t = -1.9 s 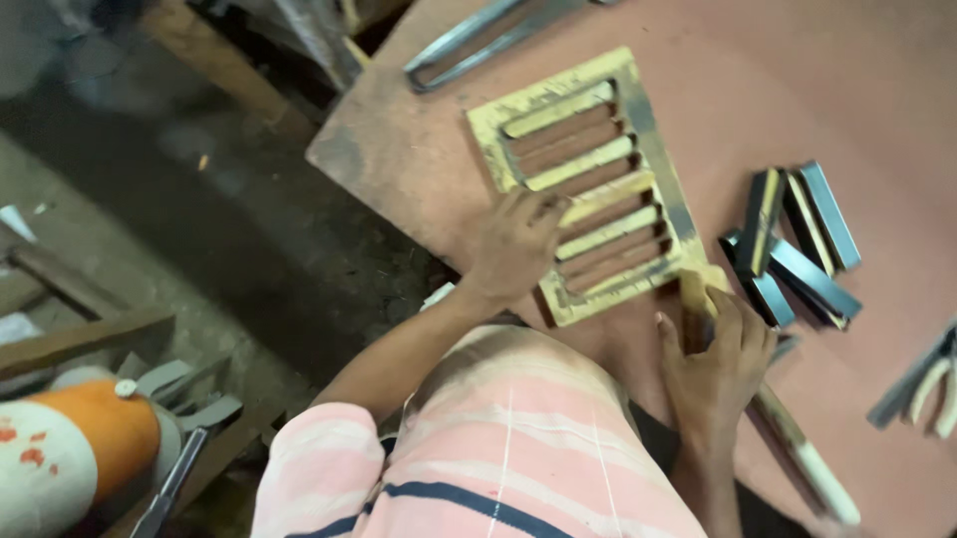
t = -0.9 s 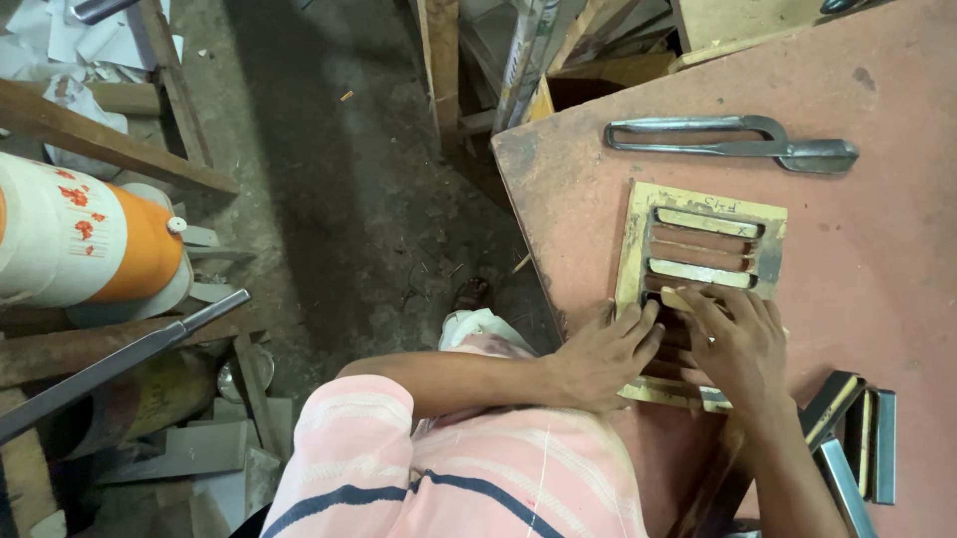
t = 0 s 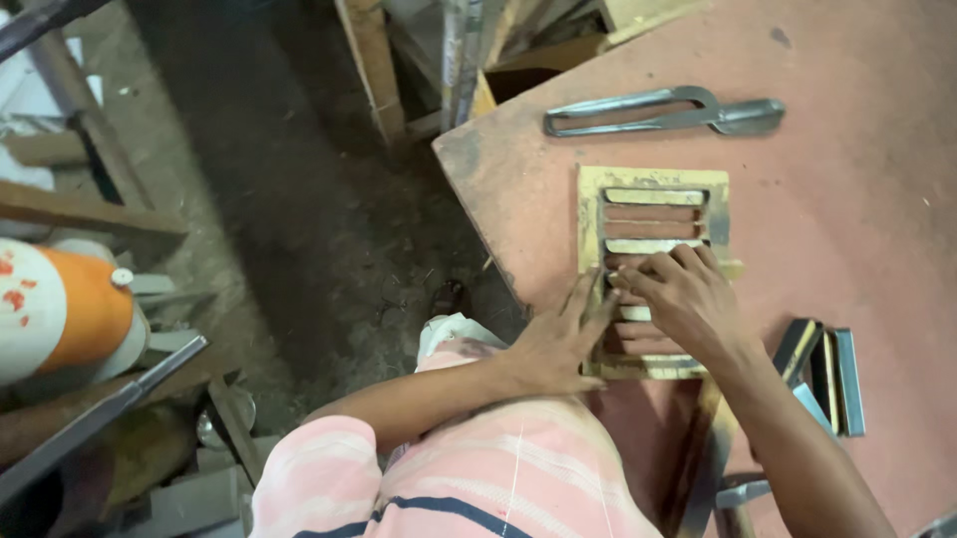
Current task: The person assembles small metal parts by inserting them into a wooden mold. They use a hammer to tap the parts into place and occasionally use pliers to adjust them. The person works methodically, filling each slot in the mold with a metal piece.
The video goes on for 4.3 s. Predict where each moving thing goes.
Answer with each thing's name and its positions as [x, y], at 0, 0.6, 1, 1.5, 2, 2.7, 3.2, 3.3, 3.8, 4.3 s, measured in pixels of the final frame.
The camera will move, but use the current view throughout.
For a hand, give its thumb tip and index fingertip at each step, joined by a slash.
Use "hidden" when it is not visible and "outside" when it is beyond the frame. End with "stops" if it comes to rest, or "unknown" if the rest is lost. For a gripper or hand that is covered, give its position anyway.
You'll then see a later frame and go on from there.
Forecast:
slotted yellow wooden mold: [655, 272] [650, 263] [633, 268] [633, 268] [633, 268] [633, 268] [633, 268] [633, 268] [625, 266] [657, 275]
long wooden striking block: [703, 456] [703, 456] [706, 462] [907, 514] [899, 361] [788, 400] [699, 309] [723, 332] [664, 484] [680, 511]
worn yellow wooden insert: [676, 272] [645, 276] [664, 300] [653, 293] [648, 293] [632, 284] stops
left hand: [605, 390]/[611, 286] [598, 325]/[609, 258] [611, 312]/[627, 299] [603, 303]/[608, 295] [593, 302]/[613, 287] [548, 342]/[573, 332] [540, 345]/[565, 324] [535, 347]/[563, 327] [585, 402]/[623, 338] [633, 402]/[644, 351]
right hand: [651, 303]/[628, 276] [658, 285]/[635, 264] [668, 446]/[721, 449] [941, 530]/[922, 502] [853, 323]/[863, 316] [674, 332]/[696, 321] [649, 285]/[688, 273] [660, 307]/[690, 296] [647, 460]/[688, 471] [631, 354]/[628, 336]

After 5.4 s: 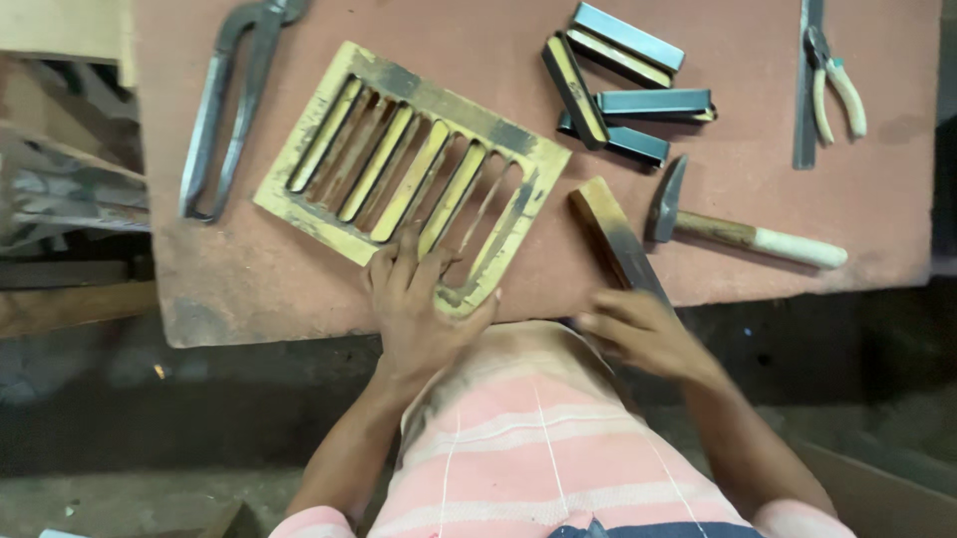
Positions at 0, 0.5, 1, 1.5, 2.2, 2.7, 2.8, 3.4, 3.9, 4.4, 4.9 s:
long wooden striking block: [624, 257] [624, 257] [624, 257] [624, 257] [624, 257] [624, 257] [624, 257] [624, 257] [619, 255] [540, 66] [401, 45]
yellow wooden insert marked 6-10: [576, 90] [576, 90] [550, 136] [553, 267] [538, 247] [505, 273] stops
dark metal band loop: [571, 91] [571, 91] [544, 144] [547, 273] [433, 255] [385, 195] [374, 181] [367, 170] [377, 165] [387, 173] [383, 177]
left hand: [488, 297]/[455, 258] [488, 295]/[462, 250] [520, 307]/[478, 255] [552, 308]/[543, 282] [457, 274]/[448, 272] [355, 254]/[324, 242] [333, 247]/[314, 231] [336, 244]/[351, 214] [342, 244]/[353, 214] [353, 247]/[360, 218] [353, 249]/[359, 226]
right hand: [582, 317]/[610, 334] [643, 192]/[658, 170] [544, 148]/[564, 111] [556, 276]/[556, 249] [531, 271]/[524, 226] [448, 165]/[419, 156] [441, 137]/[402, 133] [435, 164]/[409, 135] [608, 237]/[631, 215] [608, 17]/outside [417, 39]/outside

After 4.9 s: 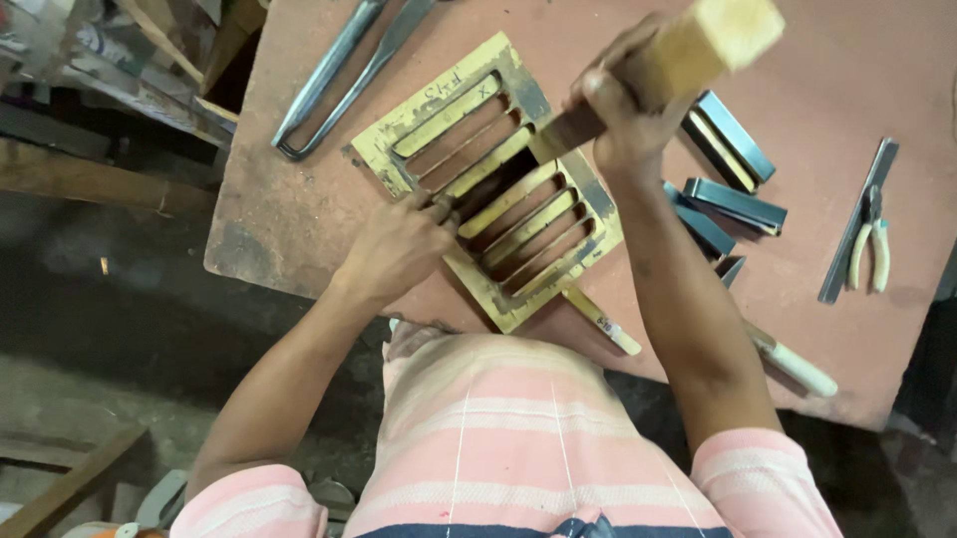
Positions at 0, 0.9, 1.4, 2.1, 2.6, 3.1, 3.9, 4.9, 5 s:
long wooden striking block: [636, 90] [766, 302] [733, 246] [676, 114] [735, 93] [735, 97] [750, 77] [723, 88] [718, 85]
yellow wooden insert marked 6-10: [601, 320] [546, 196] [509, 165] [511, 178] [511, 181] [512, 183] [507, 175] stops
left hand: [434, 239]/[445, 218] [505, 234]/[507, 214] [472, 201]/[463, 183] [465, 212]/[463, 211] [467, 216]/[463, 214] [473, 218]/[467, 215] [471, 222]/[461, 212] [489, 224]/[462, 174] [497, 215]/[470, 171]
right hand: [611, 79]/[632, 48] [726, 263]/[782, 260] [679, 242]/[692, 226] [615, 78]/[675, 36] [669, 64]/[677, 47] [667, 79]/[678, 61] [688, 36]/[688, 30] [612, 84]/[627, 75] [624, 100]/[642, 78]

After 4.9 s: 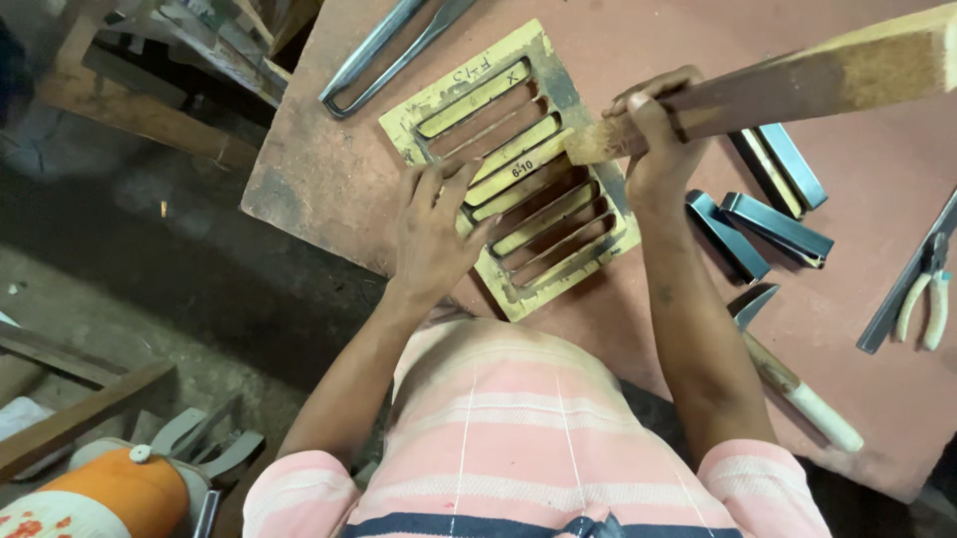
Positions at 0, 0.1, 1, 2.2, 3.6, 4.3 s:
long wooden striking block: [733, 102] [728, 98] [645, 223] [756, 185] [624, 120] [620, 259]
yellow wooden insert marked 6-10: [520, 167] [517, 169] [529, 171] [453, 176] stops
left hand: [496, 218]/[476, 164] [505, 210]/[484, 162] [510, 191]/[504, 175] [473, 221]/[445, 178] [406, 254]/[408, 211] [386, 237]/[363, 193]
right hand: [638, 96]/[654, 89] [647, 113]/[670, 93] [630, 251]/[668, 190] [672, 236]/[718, 174] [618, 137]/[651, 110] [608, 268]/[643, 246]

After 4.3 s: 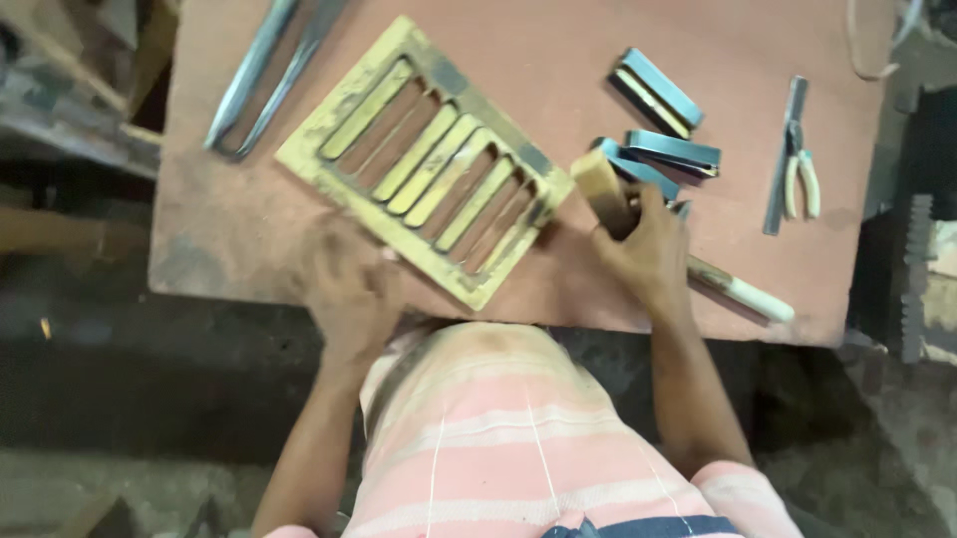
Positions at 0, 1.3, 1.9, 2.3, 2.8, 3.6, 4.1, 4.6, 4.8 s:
long wooden striking block: [621, 217] [666, 271] stops
dark metal band loop: [673, 148] [663, 175] [564, 220] [534, 235] [550, 273] [514, 216] [405, 136] [396, 138] [396, 138]
yellow wooden insert with brown stain: hidden hidden [604, 221] [556, 238] [599, 288] [555, 254] [537, 237] stops
left hand: [387, 257]/[352, 219] [237, 209]/[210, 189] [535, 222]/[541, 195] [545, 222]/[540, 206] [564, 270]/[559, 246] [510, 247]/[515, 199] [347, 189]/[344, 150] [349, 191]/[353, 184] [343, 200]/[356, 184]
right hand: [599, 228]/[627, 199] [672, 205]/[686, 174] [589, 221]/[588, 200] [545, 236]/[546, 215] [594, 296]/[554, 229] [539, 255]/[561, 207] [463, 100]/[437, 82] [442, 108]/[417, 72] [524, 169]/[537, 113]

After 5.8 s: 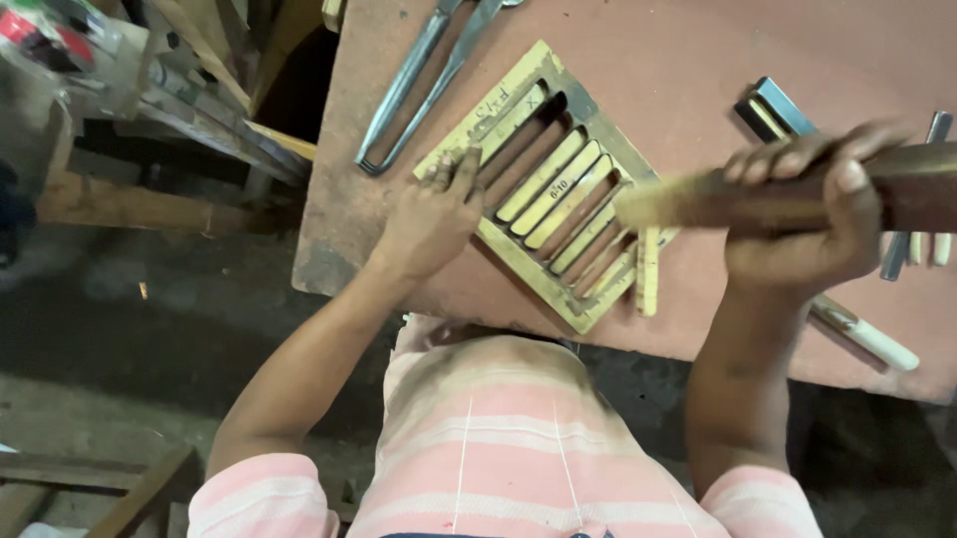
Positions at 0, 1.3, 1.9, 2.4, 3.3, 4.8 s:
long wooden striking block: [808, 197] [844, 154] [830, 237] [853, 246] [813, 205] [874, 143]
yellow wooden insert with brown stain: [648, 262] [648, 262] [674, 253] [557, 114] [551, 136] [521, 142]
left hand: [461, 201]/[463, 186] [462, 210]/[475, 194] [656, 292]/[630, 246] [497, 174]/[490, 149] [493, 177]/[485, 180] [517, 249]/[508, 236]
right hand: [840, 175]/[830, 174] [764, 147]/[811, 108] [753, 218]/[784, 207] [778, 222]/[795, 219] [716, 204]/[742, 190] [808, 130]/[824, 98]

